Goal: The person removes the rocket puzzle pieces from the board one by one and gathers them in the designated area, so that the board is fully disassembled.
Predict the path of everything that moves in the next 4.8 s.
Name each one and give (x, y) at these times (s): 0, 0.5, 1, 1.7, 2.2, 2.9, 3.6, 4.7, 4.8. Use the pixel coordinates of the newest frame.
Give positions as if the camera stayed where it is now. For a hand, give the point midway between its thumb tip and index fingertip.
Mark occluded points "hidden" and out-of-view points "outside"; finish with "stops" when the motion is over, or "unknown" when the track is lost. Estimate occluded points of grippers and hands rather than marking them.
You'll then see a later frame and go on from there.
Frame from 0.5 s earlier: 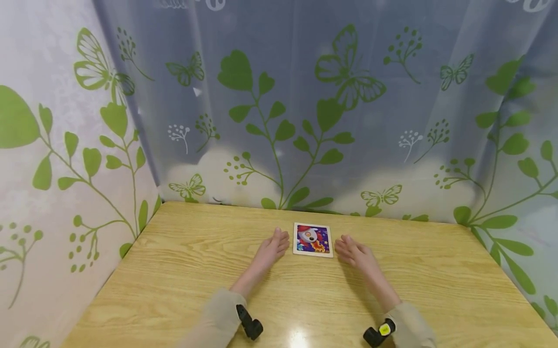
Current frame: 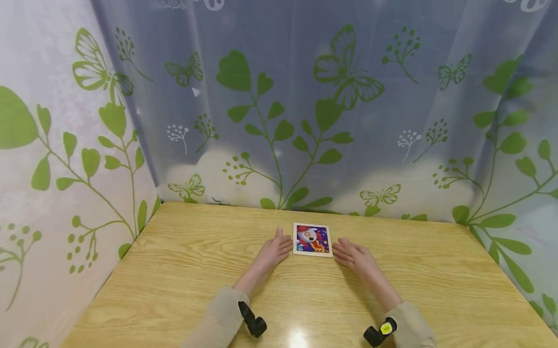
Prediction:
square wooden rocket puzzle board: (312, 240) (312, 243) (312, 246) (311, 251) (310, 255) (310, 259) (309, 264) (307, 273) (308, 273)
purple corner puzzle piece: (322, 231) (322, 234) (322, 236) (320, 241) (321, 245) (319, 249) (319, 254) (319, 262) (319, 262)
red, white and purple edge puzzle piece: (312, 231) (312, 234) (312, 236) (311, 242) (310, 245) (310, 249) (309, 255) (307, 262) (308, 262)
red corner puzzle piece: (303, 229) (302, 232) (302, 234) (300, 240) (299, 243) (298, 247) (297, 252) (296, 260) (296, 260)
left hand: (286, 230) (285, 231) (283, 234) (281, 240) (279, 244) (278, 248) (276, 253) (273, 260) (273, 261)
right hand: (338, 234) (338, 237) (338, 241) (335, 246) (335, 249) (336, 254) (336, 259) (336, 267) (337, 267)

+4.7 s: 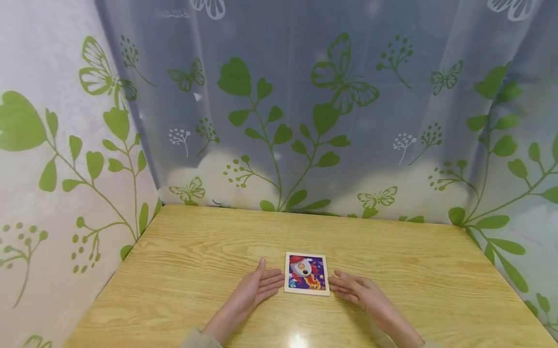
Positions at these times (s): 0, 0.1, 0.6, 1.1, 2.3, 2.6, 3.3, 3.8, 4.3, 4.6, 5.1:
left hand: (272, 261) (272, 261) (272, 264) (271, 263) (310, 274) (312, 280) stops
right hand: (335, 267) (335, 267) (335, 269) (336, 268) (327, 246) (324, 248) (322, 251) (322, 251) (323, 247) (324, 246) (318, 254)

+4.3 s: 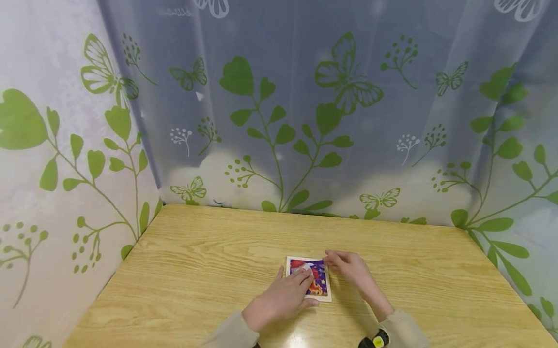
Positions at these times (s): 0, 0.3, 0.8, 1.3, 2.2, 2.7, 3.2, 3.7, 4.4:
purple corner puzzle piece: (319, 265) (319, 264) (318, 263) (326, 260) (355, 258) (368, 260) (382, 260) (397, 261) (413, 267)
right hand: (325, 249) (326, 247) (319, 255) (328, 251) (354, 249) (367, 251) (379, 252) (391, 253) (409, 258)

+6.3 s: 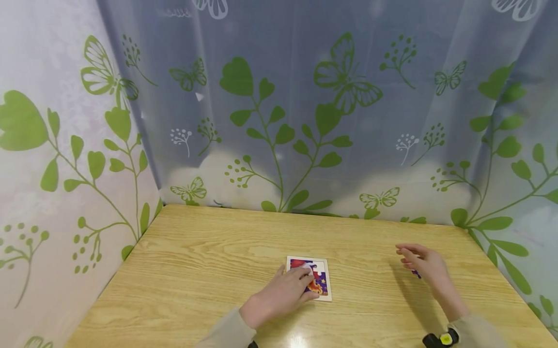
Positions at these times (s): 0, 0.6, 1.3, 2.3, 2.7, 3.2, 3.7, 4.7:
right hand: (392, 242) (367, 238) (334, 244) (316, 254) (315, 255) stops

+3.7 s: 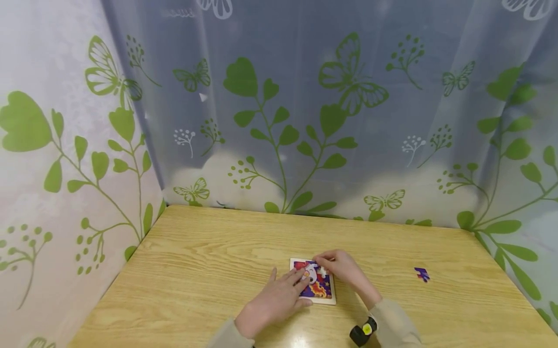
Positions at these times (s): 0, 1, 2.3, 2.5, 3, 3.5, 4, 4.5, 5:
red, white and purple edge puzzle piece: (312, 266) (313, 264) (347, 256) (355, 258) (375, 261) (394, 263) (396, 269) stops
right hand: (314, 255) (315, 256) (349, 247) (356, 248) (375, 252) (393, 255) (395, 261) (395, 262) (393, 250)

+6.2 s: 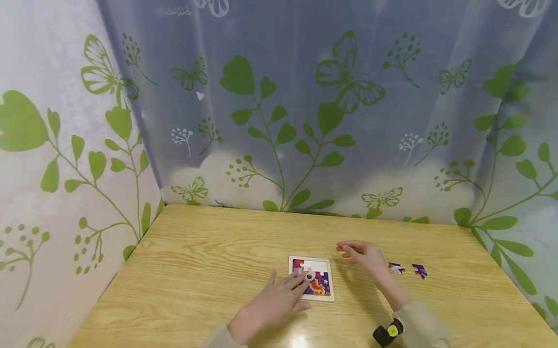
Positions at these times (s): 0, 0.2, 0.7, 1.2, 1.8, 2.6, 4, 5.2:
red corner puzzle piece: (298, 263) (298, 263) (298, 263) (298, 263) (298, 263) (298, 263) (321, 257) (360, 259)
right hand: (337, 241) (327, 243) (309, 249) (304, 255) (304, 253) (300, 255) (320, 247) (358, 250)

